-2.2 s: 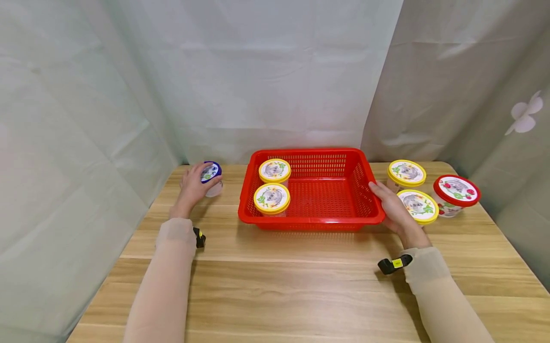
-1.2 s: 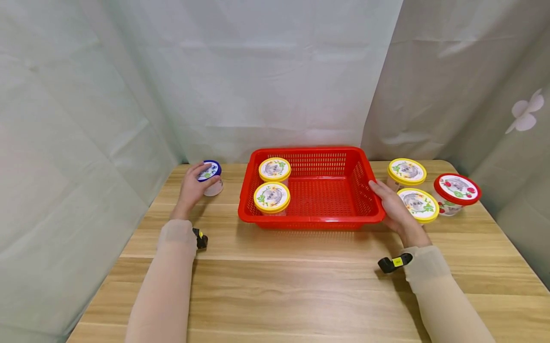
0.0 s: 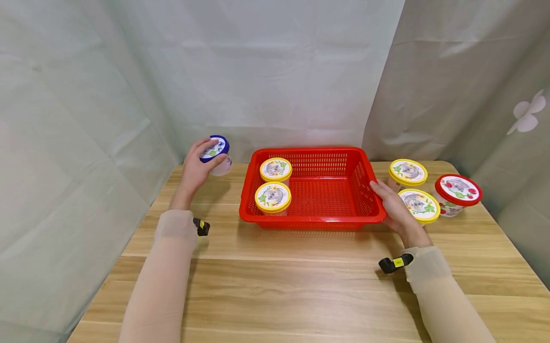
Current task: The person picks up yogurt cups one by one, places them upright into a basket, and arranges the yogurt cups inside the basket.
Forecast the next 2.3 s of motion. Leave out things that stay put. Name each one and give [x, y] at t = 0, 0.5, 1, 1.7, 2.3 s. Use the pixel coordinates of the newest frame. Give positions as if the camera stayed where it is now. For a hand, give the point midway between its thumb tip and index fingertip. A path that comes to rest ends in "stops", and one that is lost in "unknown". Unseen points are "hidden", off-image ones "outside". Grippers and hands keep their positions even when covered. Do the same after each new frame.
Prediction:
yogurt cup with blue lid: [217, 155] [223, 148] [234, 143] [255, 140] [272, 137]
left hand: [211, 148] [218, 142] [230, 137] [250, 133] [269, 131]

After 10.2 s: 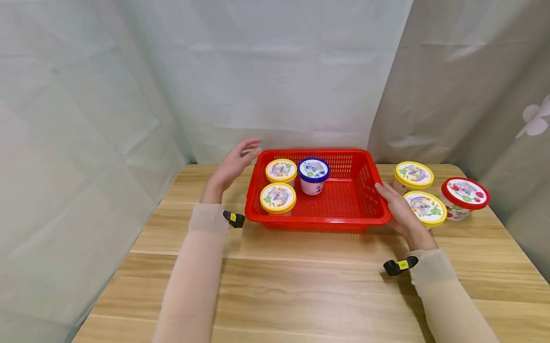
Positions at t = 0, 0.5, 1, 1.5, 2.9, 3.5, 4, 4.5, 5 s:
left hand: [251, 146] [245, 153] [245, 158] [245, 162] [246, 175] [248, 180] stops
right hand: [365, 182] [366, 181] [367, 181] [370, 173] [389, 168] [410, 190] [415, 204] [411, 210] [409, 213]

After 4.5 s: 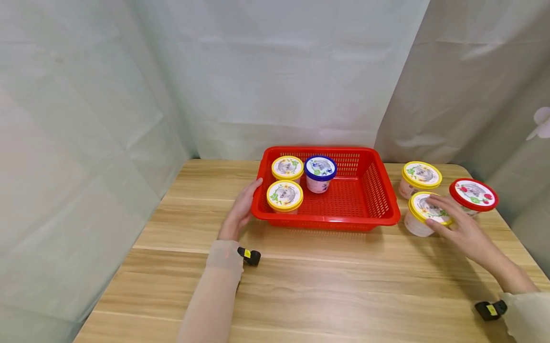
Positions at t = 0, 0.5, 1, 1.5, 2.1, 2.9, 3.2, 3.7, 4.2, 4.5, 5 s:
yogurt cup with yellow lid: [427, 213] [427, 214] [427, 213] [429, 212] [432, 206] [435, 196] [435, 191] [432, 185] [427, 176] [422, 171] [416, 168]
right hand: [419, 210] [417, 214] [417, 214] [420, 212] [425, 203] [426, 195] [426, 190] [423, 184] [421, 175] [416, 169] [409, 165]

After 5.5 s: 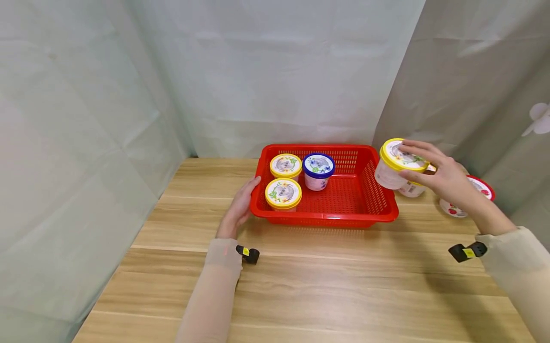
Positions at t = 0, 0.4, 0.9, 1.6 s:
yogurt cup with yellow lid: [400, 163] [391, 162] [378, 163] [356, 171]
right hand: [391, 161] [382, 160] [370, 161] [347, 170]

